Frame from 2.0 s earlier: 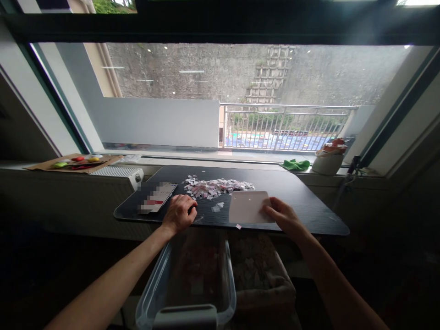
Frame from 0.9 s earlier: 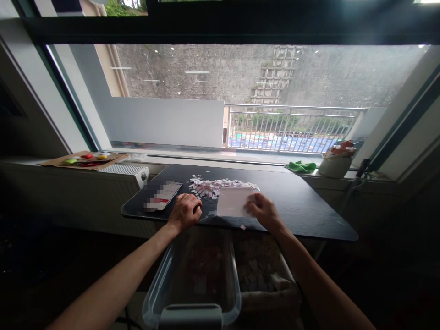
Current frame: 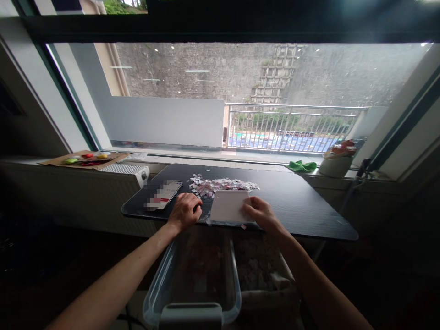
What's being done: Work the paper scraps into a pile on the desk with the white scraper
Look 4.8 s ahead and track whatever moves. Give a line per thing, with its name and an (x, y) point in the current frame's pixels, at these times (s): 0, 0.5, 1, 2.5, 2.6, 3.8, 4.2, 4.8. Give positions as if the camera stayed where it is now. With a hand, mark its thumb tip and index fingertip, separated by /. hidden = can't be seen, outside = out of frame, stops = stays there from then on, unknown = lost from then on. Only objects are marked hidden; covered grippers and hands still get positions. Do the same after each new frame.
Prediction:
white plastic scraper: (230, 206) (227, 206) (240, 204) (273, 211) (269, 209) (256, 197) (257, 204) (246, 195)
right hand: (244, 205)/(242, 202) (240, 205)/(238, 202) (251, 205)/(250, 201) (288, 213)/(287, 209) (282, 210)/(281, 207) (269, 198)/(267, 194) (270, 204)/(268, 201) (258, 196)/(256, 192)

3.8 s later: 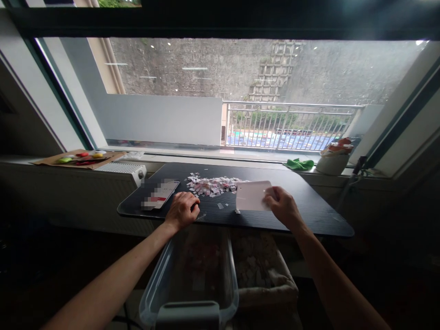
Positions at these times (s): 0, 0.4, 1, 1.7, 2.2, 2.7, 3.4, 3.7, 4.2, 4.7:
white plastic scraper: (254, 195) (255, 202) (243, 194) (257, 208) (261, 206) (250, 203) (231, 205) (237, 203) (235, 204) (271, 192)
right hand: (266, 196)/(264, 192) (267, 202)/(265, 199) (256, 195)/(254, 191) (273, 204)/(268, 200) (277, 203)/(271, 200) (265, 204)/(264, 201) (244, 202)/(243, 200) (249, 202)/(248, 199) (246, 202)/(246, 199) (284, 194)/(283, 192)

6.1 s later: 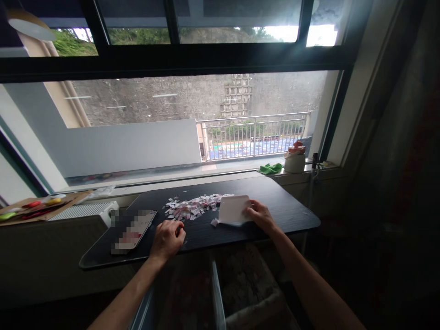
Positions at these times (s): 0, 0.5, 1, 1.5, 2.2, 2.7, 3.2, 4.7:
white plastic scraper: (234, 210) (224, 210) (235, 209) (234, 213) (229, 210) (230, 211) (228, 212) (231, 213)
right hand: (246, 210)/(243, 203) (237, 209)/(235, 203) (247, 208)/(244, 201) (248, 209)/(243, 204) (241, 209)/(239, 204) (242, 210)/(240, 204) (240, 211)/(238, 204) (246, 210)/(241, 204)

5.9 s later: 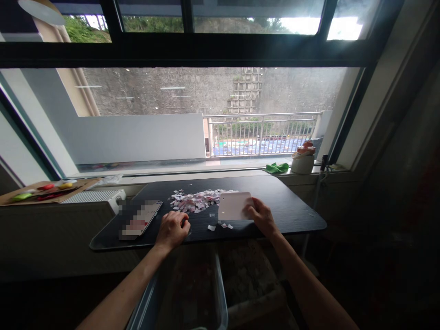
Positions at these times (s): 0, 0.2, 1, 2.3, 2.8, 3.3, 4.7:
white plastic scraper: (234, 206) (236, 204) (242, 209) (240, 211) (240, 213) (239, 215) (247, 211)
right hand: (247, 206)/(245, 200) (248, 205)/(246, 200) (256, 205)/(251, 202) (254, 206)/(249, 203) (254, 206)/(249, 203) (252, 207)/(247, 204) (261, 205)/(257, 202)

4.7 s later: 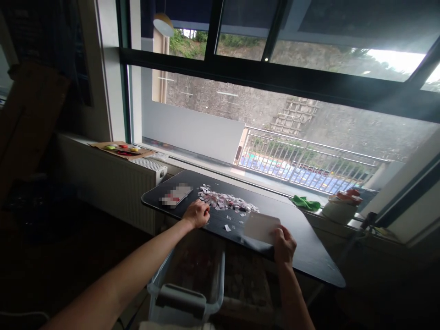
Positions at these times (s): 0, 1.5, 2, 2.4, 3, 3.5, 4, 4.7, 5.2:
white plastic scraper: (262, 228) (258, 232) (256, 233) (250, 218) (255, 227) (256, 225) (252, 231) (228, 216) (233, 224)
right hand: (278, 229)/(274, 225) (274, 230)/(269, 226) (272, 230)/(267, 226) (263, 220)/(262, 216) (270, 226)/(267, 222) (270, 227)/(268, 224) (257, 241)/(258, 236) (237, 224)/(235, 221) (238, 235)/(236, 232)

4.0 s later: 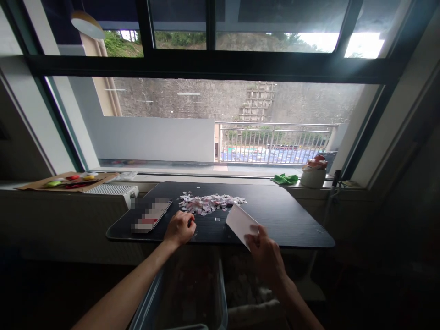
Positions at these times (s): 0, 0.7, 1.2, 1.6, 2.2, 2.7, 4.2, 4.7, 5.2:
white plastic scraper: (243, 225) (215, 219) (222, 226) (213, 216) (208, 234) (217, 227) (238, 216) (243, 210) (243, 212)
left hand: (191, 222)/(193, 224) (193, 222)/(194, 224) (191, 219)/(196, 221) (186, 211)/(193, 215) (186, 211)/(190, 219) (188, 214)/(192, 217) (190, 219)/(193, 219) (191, 221)/(195, 220) (201, 244)/(211, 236)
right hand: (250, 234)/(250, 228) (227, 224)/(224, 221) (230, 236)/(228, 233) (223, 222)/(221, 220) (221, 234)/(219, 235) (228, 232)/(227, 231) (254, 217)/(250, 218) (255, 214)/(251, 212) (255, 214)/(251, 212)

